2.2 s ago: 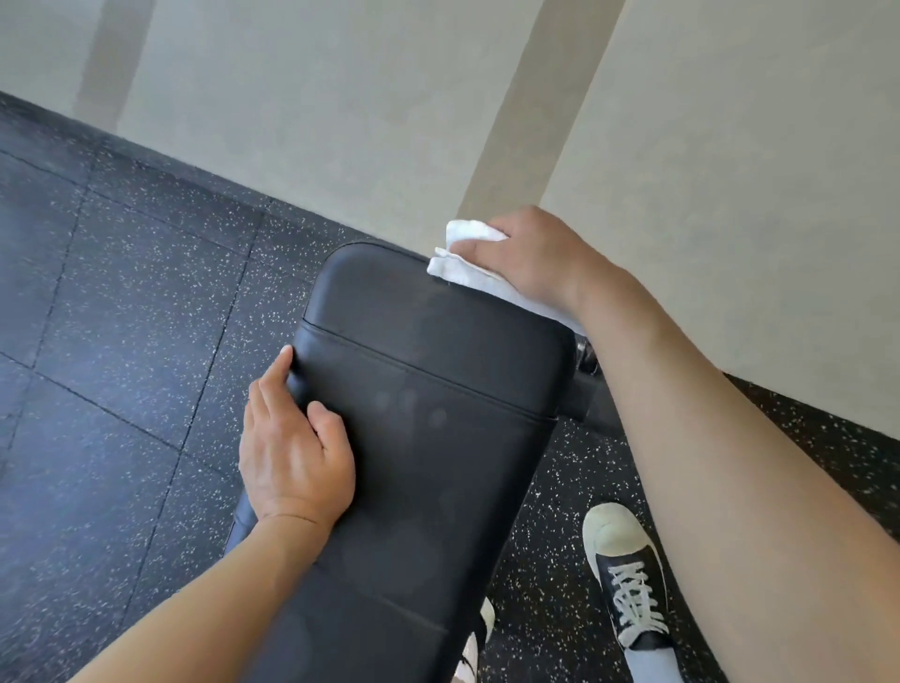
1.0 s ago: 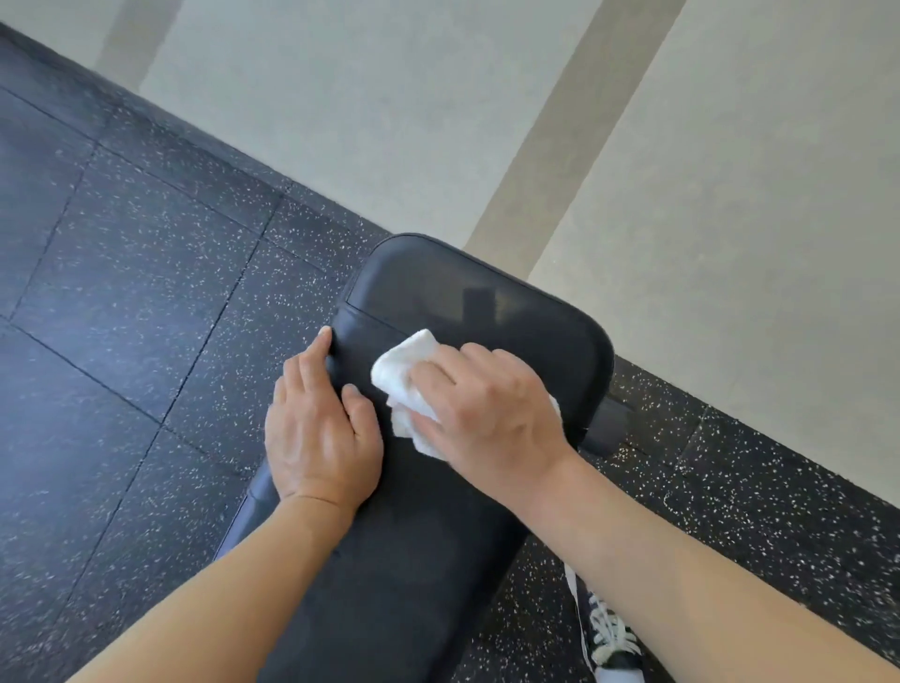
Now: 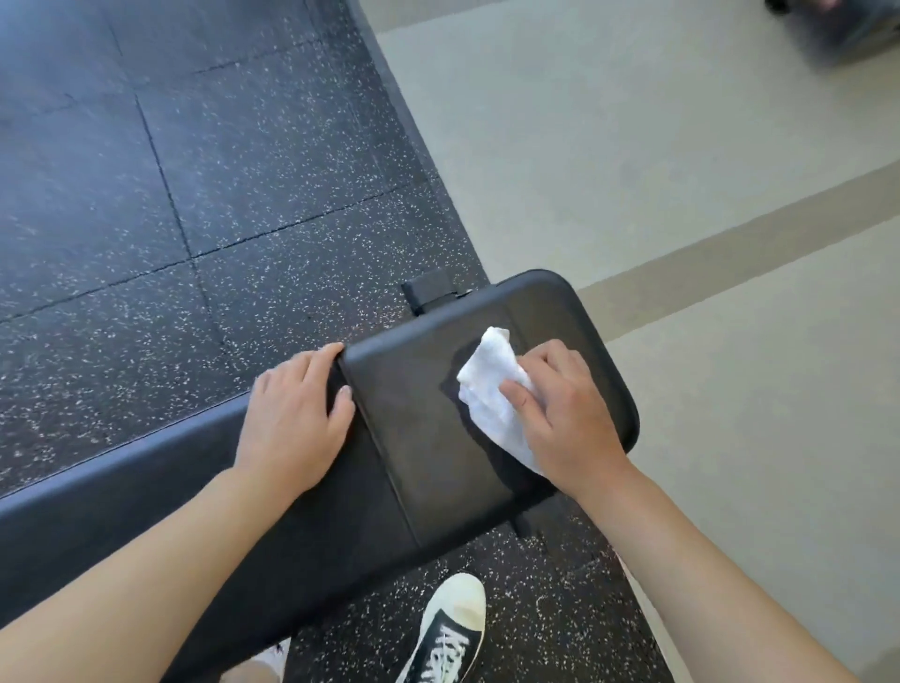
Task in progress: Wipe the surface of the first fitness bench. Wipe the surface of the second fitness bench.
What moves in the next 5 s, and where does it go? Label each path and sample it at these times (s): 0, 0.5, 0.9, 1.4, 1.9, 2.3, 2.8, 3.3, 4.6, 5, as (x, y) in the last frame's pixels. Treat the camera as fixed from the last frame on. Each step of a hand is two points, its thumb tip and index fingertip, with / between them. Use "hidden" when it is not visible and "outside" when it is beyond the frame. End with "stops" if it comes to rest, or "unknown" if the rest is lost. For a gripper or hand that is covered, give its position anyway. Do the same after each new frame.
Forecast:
white cleaning wipe: (498, 394) (463, 380) (452, 473) (353, 347) (455, 348) (312, 432) (297, 453) (150, 584) hidden hidden
left hand: (344, 390)/(331, 352) (250, 436)/(227, 394) (251, 434)/(227, 392) (252, 435)/(229, 392) (251, 434)/(226, 391) (240, 434)/(227, 392) (185, 489)/(191, 429) outside/(57, 620) unknown
right hand: (513, 381)/(510, 379) (461, 355)/(486, 372) (448, 445)/(470, 464) (348, 322)/(367, 333) (457, 320)/(475, 338) (303, 406)/(324, 414) (299, 426)/(316, 451) (136, 558)/(164, 548) unknown

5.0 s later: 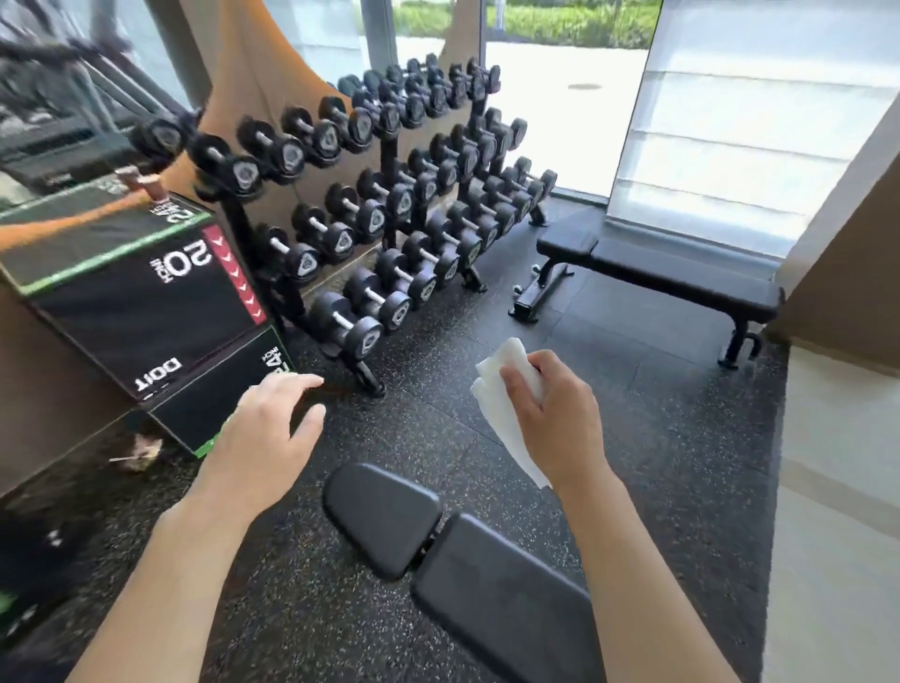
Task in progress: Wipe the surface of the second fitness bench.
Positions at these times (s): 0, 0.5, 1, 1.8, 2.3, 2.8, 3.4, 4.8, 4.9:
white cleaning wipe: (508, 403) (269, 383) (82, 384) (170, 254) (289, 218) (341, 208) (299, 182) (449, 161) (458, 154)
left hand: (316, 408)/(320, 384) (84, 417)/(79, 371) outside (30, 276)/(23, 252) (179, 215)/(175, 191) (264, 194)/(269, 173) (253, 167)/(262, 151) (400, 130)/(413, 125) (410, 129)/(421, 122)
right hand: (510, 368)/(518, 375) (266, 351)/(283, 358) (74, 354)/(97, 360) (167, 230)/(183, 239) (291, 198)/(301, 208) (346, 188)/(352, 199) (306, 167)/(309, 174) (459, 147)/(460, 153) (467, 141)/(468, 147)

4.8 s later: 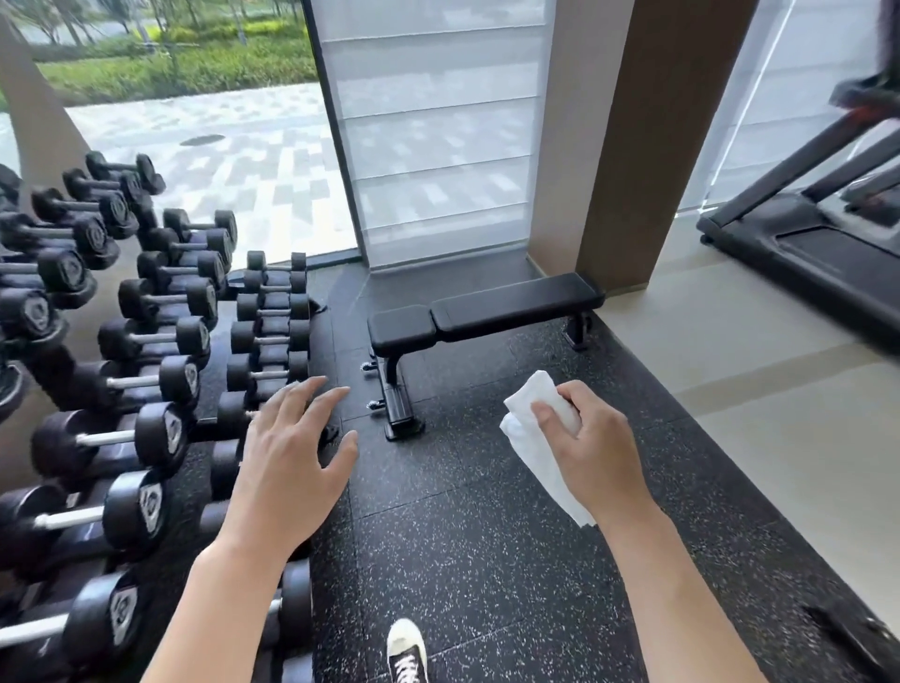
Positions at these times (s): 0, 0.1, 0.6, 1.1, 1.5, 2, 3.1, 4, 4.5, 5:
white cleaning wipe: (539, 439) (519, 405) (446, 281) (482, 220) (488, 186) (450, 176) (415, 178) (393, 292) (368, 308) (375, 331)
left hand: (352, 435)/(343, 393) (344, 406)/(336, 368) (314, 278)/(310, 263) (373, 222)/(363, 205) (385, 196)/(369, 185) (351, 186)/(338, 176) (351, 171)/(343, 174) (364, 297)/(360, 297) (384, 335)/(369, 327) (382, 347)/(375, 342)
right hand: (539, 401)/(550, 412) (518, 372)/(528, 382) (446, 260)/(455, 267) (479, 200)/(484, 204) (485, 170)/(492, 176) (447, 164)/(451, 166) (412, 170)/(415, 172) (390, 290)/(393, 288) (366, 308)/(370, 305) (374, 332)/(380, 332)

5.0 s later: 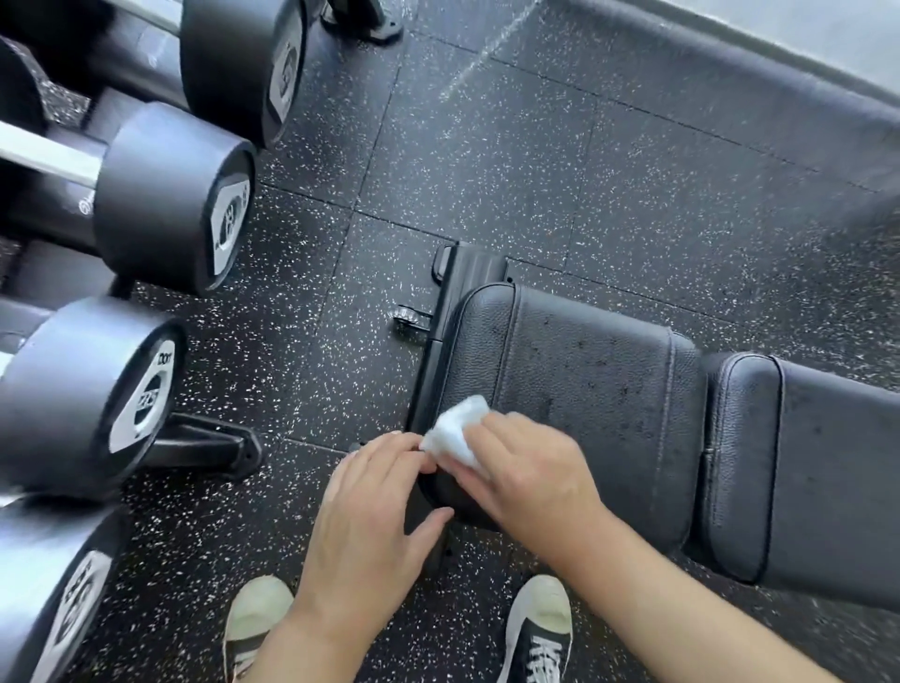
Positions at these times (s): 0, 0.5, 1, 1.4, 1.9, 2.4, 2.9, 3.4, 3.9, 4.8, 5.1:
white cleaning wipe: (458, 432) (486, 448) (556, 276) (652, 339) (520, 279) (482, 278) (586, 447) (541, 464) (657, 314) (618, 287) (513, 368)
left hand: (448, 524)/(432, 478) (454, 521)/(436, 464) (484, 394)/(476, 343) (494, 385)/(481, 330) (489, 387)/(470, 330) (489, 381)/(464, 326) (488, 384)/(470, 324) (491, 387)/(474, 328) stops
right hand: (450, 441)/(479, 447) (480, 459)/(479, 439) (552, 281)/(574, 300) (644, 336)/(665, 366) (518, 289)/(533, 292) (484, 281)/(502, 290) (589, 445)/(601, 452) (550, 468)/(563, 476) (662, 307)/(682, 329) (621, 291)/(635, 304) (508, 383)/(531, 387)

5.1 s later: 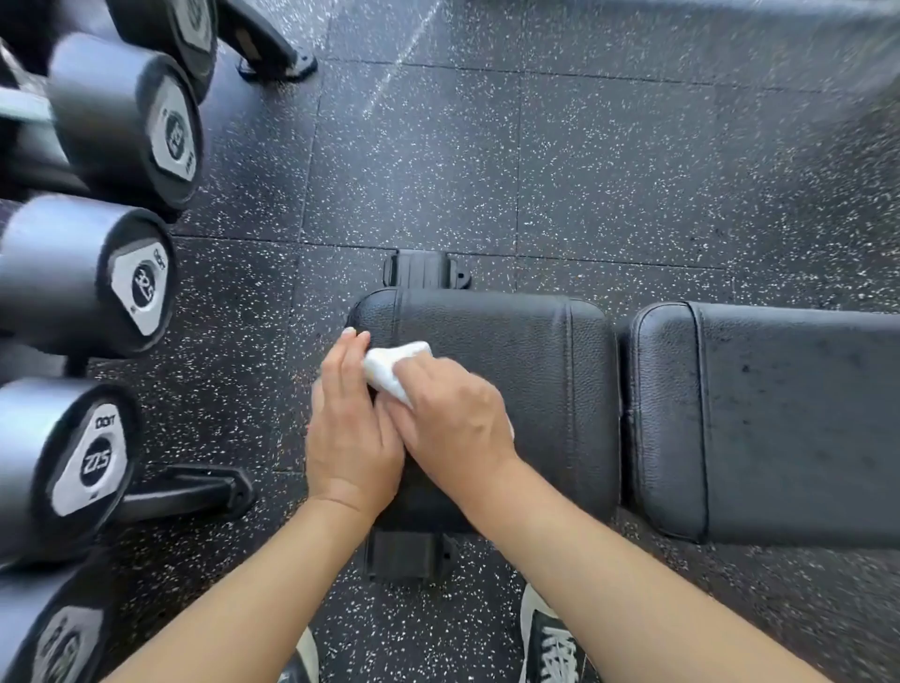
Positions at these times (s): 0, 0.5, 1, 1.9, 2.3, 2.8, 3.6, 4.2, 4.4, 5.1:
white cleaning wipe: (395, 369) (343, 495) (535, 514) (553, 283) (421, 268) (428, 275) (459, 278) (329, 412) (310, 396) (485, 346)
left hand: (382, 389)/(361, 337) (306, 504)/(321, 436) (355, 461)/(352, 395) (417, 328)/(394, 288) (417, 331)/(391, 290) (418, 334)/(393, 292) (432, 343)/(398, 293) (375, 539)/(371, 481) (378, 595)/(372, 523) (349, 508)/(371, 466)
right hand: (396, 384)/(415, 384) (343, 508)/(365, 507) (549, 511)/(551, 511) (548, 271)/(578, 287) (414, 258)/(444, 269) (427, 267)/(454, 279) (456, 269)/(489, 278) (314, 430)/(319, 436) (300, 401)/(322, 386) (485, 339)/(510, 340)

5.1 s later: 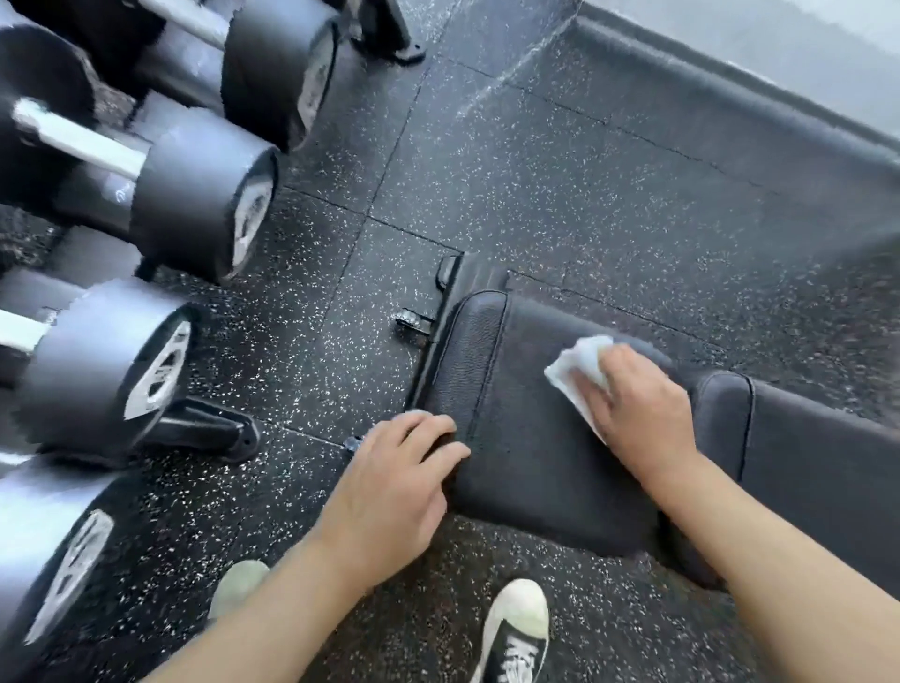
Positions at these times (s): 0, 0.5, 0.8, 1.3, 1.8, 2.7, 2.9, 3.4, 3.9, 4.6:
white cleaning wipe: (581, 370) (596, 491) (649, 375) (654, 462) (638, 558) (515, 536) (478, 527) (595, 520) (671, 336) (643, 414)
left hand: (433, 484)/(458, 451) (566, 405)/(604, 367) (573, 398)/(613, 358) (582, 397)/(620, 364) (580, 396)/(622, 365) (580, 395)/(621, 365) (579, 393)/(622, 364) (577, 395)/(620, 362) (574, 392)/(612, 358) (577, 399)/(612, 363)
right hand: (584, 365)/(605, 371) (607, 509)/(614, 506) (647, 391)/(660, 384) (651, 473)/(670, 473) (667, 571)/(656, 573) (543, 550)/(556, 546) (499, 532)/(526, 539) (591, 532)/(603, 540) (680, 345)/(691, 339) (643, 424)/(670, 424)

